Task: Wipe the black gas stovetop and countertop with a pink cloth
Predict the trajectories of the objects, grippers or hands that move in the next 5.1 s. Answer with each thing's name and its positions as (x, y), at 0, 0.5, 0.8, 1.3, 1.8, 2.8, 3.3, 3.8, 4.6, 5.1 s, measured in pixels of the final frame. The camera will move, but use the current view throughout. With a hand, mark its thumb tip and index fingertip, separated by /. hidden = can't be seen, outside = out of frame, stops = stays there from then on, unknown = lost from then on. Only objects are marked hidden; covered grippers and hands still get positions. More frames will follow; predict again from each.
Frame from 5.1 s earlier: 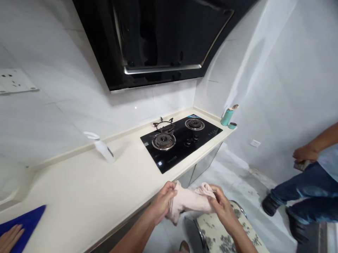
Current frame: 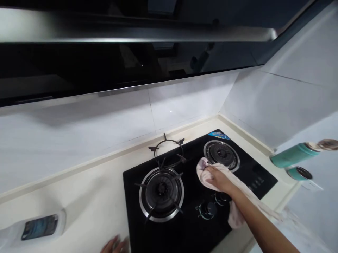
pink cloth: (226, 184) (202, 157) (208, 170) (205, 177) (197, 194) outside (216, 243) (218, 221) (211, 236) (201, 210)
right hand: (207, 178)/(204, 170) (191, 143)/(196, 139) (190, 161)/(192, 153) (190, 185)/(193, 168) (183, 218)/(185, 198) (224, 221)/(218, 209) (211, 195)/(204, 188) (210, 195)/(201, 187) (183, 197)/(188, 187) (188, 197)/(187, 182)

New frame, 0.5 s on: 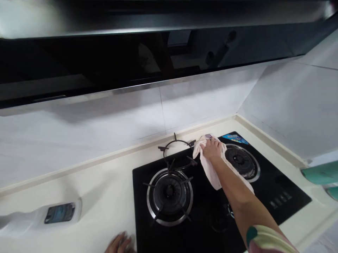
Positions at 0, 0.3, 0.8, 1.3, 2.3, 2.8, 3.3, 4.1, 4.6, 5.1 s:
pink cloth: (214, 160) (220, 176) (217, 183) (207, 200) outside outside (231, 236) (222, 249) (211, 218) outside
right hand: (202, 145)/(209, 140) (201, 164)/(203, 155) (200, 189)/(203, 172) (191, 223)/(193, 203) (238, 237)/(231, 221) (224, 205)/(215, 195) (224, 206)/(213, 194) (192, 202)/(197, 191) (197, 202)/(197, 186) outside/(151, 249)

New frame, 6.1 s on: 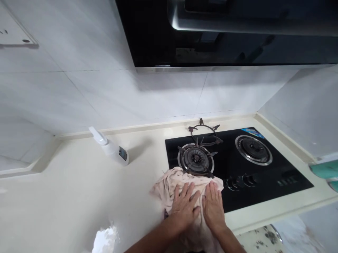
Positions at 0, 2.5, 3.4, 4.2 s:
pink cloth: (187, 199) (99, 226) (155, 222) (205, 231)
left hand: (199, 209)/(200, 192) (103, 215)/(96, 207) (170, 212)/(172, 211) (176, 220)/(177, 214)

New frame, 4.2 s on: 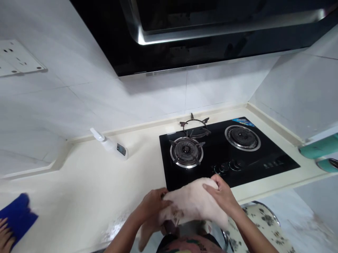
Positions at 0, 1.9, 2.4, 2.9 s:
pink cloth: (187, 206) (265, 144) (260, 166) (275, 166)
right hand: (207, 183)/(213, 186) (258, 132)/(258, 129) (258, 158)/(260, 151) (273, 158)/(276, 154)

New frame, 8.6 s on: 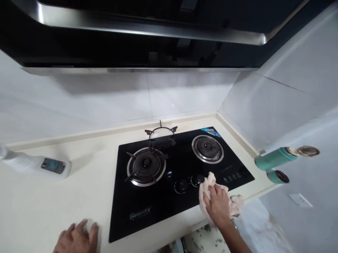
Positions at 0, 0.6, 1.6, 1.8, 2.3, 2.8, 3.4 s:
pink cloth: (218, 200) (203, 168) (202, 168) (220, 179) (189, 211) (191, 192) (185, 215)
right hand: (205, 193)/(207, 187) (188, 163)/(185, 157) (190, 165)/(189, 161) (206, 170)/(205, 167) (180, 215)/(180, 212) (189, 172)/(190, 162) (185, 205)/(191, 196)

